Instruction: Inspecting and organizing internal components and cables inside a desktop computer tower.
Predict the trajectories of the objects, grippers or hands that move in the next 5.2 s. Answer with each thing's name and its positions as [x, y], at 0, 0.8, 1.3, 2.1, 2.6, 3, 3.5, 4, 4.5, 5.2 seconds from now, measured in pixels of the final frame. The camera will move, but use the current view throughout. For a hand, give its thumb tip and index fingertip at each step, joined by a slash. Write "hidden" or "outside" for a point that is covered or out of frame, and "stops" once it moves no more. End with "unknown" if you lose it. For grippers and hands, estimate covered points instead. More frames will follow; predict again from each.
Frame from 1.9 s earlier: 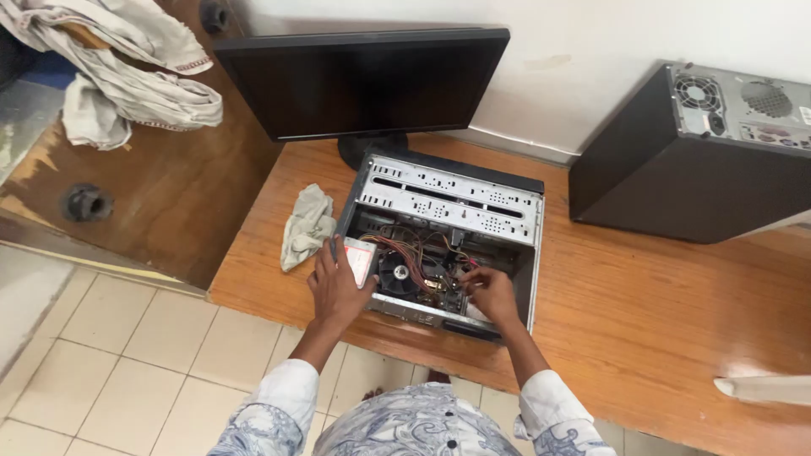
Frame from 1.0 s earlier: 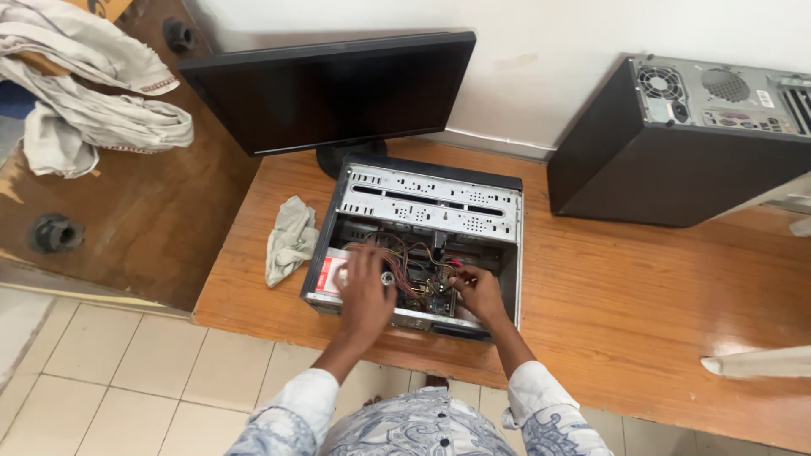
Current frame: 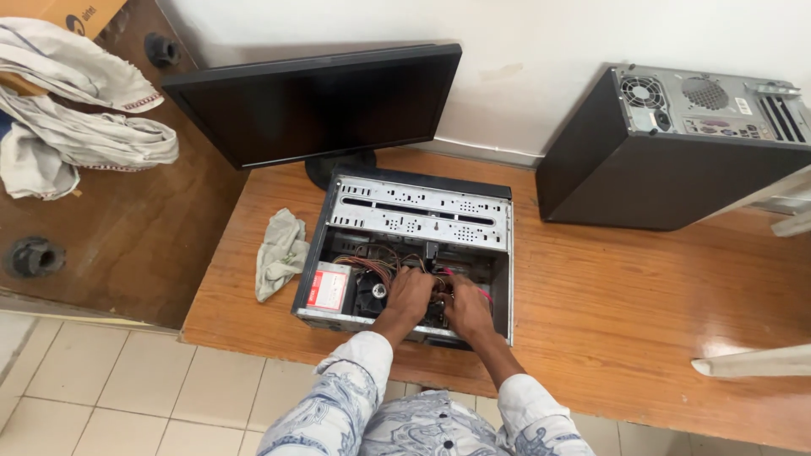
multicolored power cable bundle: [381, 270] [380, 269] [383, 272] [382, 274] [381, 268] [384, 267] [381, 267] [393, 279] [395, 282] [381, 263]
left hand: [430, 287]/[432, 289] [428, 284]/[436, 285] [435, 288]/[439, 287] [430, 286]/[435, 287] [427, 288]/[432, 287] [418, 293]/[430, 289] [437, 290]/[435, 271] [388, 261]/[394, 249] [389, 267]/[392, 254] [423, 276]/[427, 251]
right hand: [446, 295]/[445, 282] [452, 297]/[443, 276] [450, 294]/[446, 285] [454, 286]/[452, 275] [459, 280]/[457, 276] [469, 272]/[462, 268] [450, 286]/[444, 278] [471, 287]/[469, 270] [437, 302]/[430, 281] [438, 293]/[438, 289]

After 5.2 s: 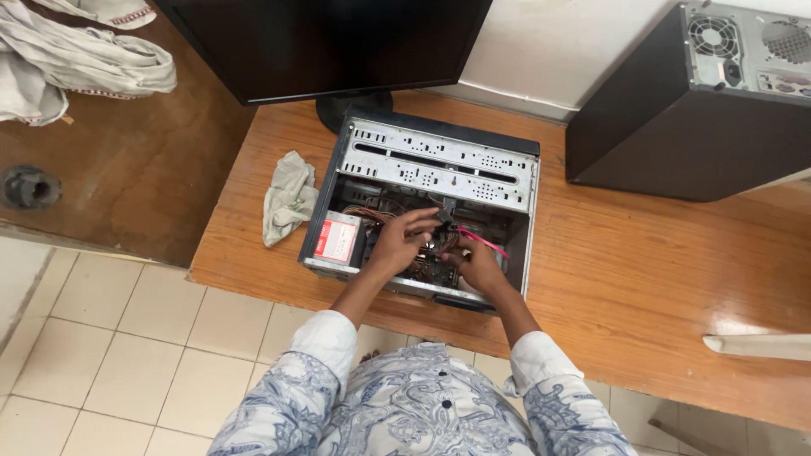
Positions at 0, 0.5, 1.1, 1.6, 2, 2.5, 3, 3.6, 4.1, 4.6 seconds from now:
left hand: [429, 238]/[436, 212] [430, 252]/[435, 244] [433, 248]/[430, 247] [423, 248]/[430, 241] [416, 241]/[424, 230] [414, 240]/[421, 229] [422, 241]/[425, 230] [462, 233]/[434, 232] [432, 236]/[424, 234] [430, 239]/[419, 245]
right hand: [444, 256]/[444, 252] [453, 243]/[450, 253] [449, 252]/[445, 248] [461, 240]/[452, 244] [476, 238]/[470, 237] [480, 249]/[487, 222] [474, 247]/[471, 239] [462, 258]/[462, 247] [474, 222]/[473, 210] [477, 226]/[473, 222]

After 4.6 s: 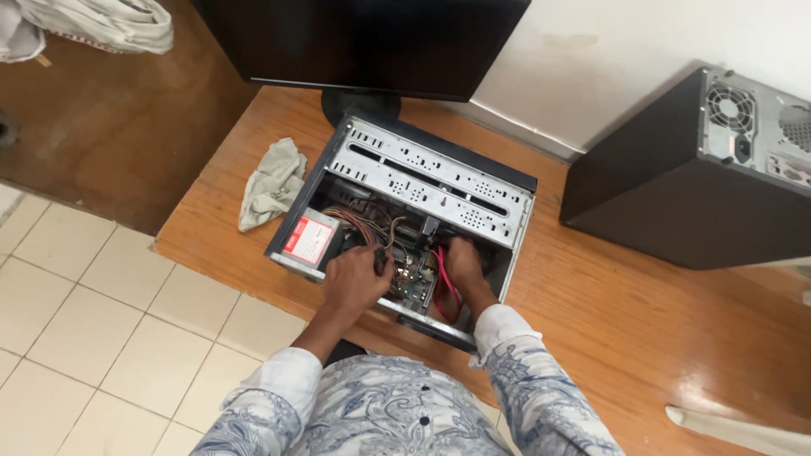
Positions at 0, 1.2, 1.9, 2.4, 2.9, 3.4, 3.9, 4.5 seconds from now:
red SATA cable: [444, 270] [442, 271] [443, 272] [445, 271] [448, 277] [450, 272] [434, 281] [428, 255]
left hand: [389, 258]/[378, 261] [388, 253]/[380, 256] [389, 252]/[380, 258] [389, 252]/[379, 253] [392, 253]/[383, 251] [391, 251]/[382, 259] [390, 258]/[379, 262] [371, 263]/[368, 255]
right hand: [450, 248]/[447, 243] [448, 244]/[449, 247] [445, 249]/[449, 248] [452, 244]/[452, 249] [455, 245]/[452, 242] [457, 253]/[456, 242] [435, 249]/[433, 235] [436, 254]/[439, 246]

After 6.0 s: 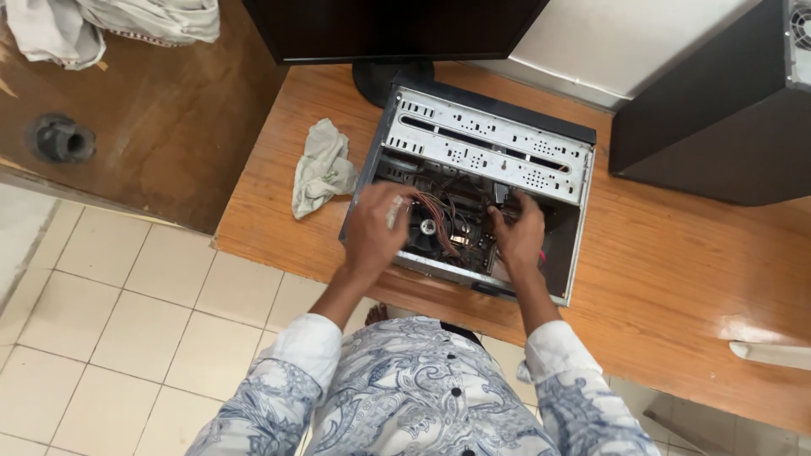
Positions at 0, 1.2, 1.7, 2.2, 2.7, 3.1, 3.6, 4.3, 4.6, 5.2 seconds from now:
red SATA cable: [540, 253] [530, 232] stops
multicolored power cable bundle: [435, 213] [441, 203] [443, 214] [442, 205] [454, 205] [456, 206] [453, 207] [440, 220] stops
left hand: [409, 206]/[414, 194] [377, 193]/[380, 180] [376, 195]/[382, 180] [408, 196]/[413, 181] [434, 206]/[425, 194] [433, 209]/[426, 198] [431, 208]/[423, 202] [426, 209]/[423, 205] stops
right hand: [493, 208]/[515, 193] [470, 228]/[469, 225] [493, 266]/[486, 265] [470, 258]/[470, 249] [478, 242]/[480, 232] [479, 245]/[472, 235] [477, 244]/[471, 235] [471, 266]/[475, 253] [467, 269]/[473, 251] [468, 272]/[473, 256]

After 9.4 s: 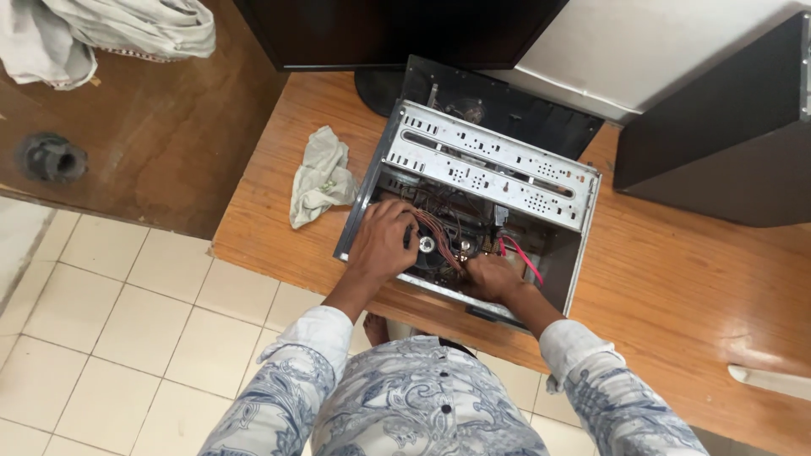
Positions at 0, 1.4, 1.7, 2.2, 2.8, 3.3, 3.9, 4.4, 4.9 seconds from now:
right hand: [464, 287]/[474, 274] [537, 114]/[539, 95] [538, 129]/[538, 107] [543, 147]/[534, 122] [554, 150]/[547, 122] [553, 151]/[539, 124] [547, 141]/[541, 125] [521, 132]/[504, 112] [502, 131]/[499, 114]

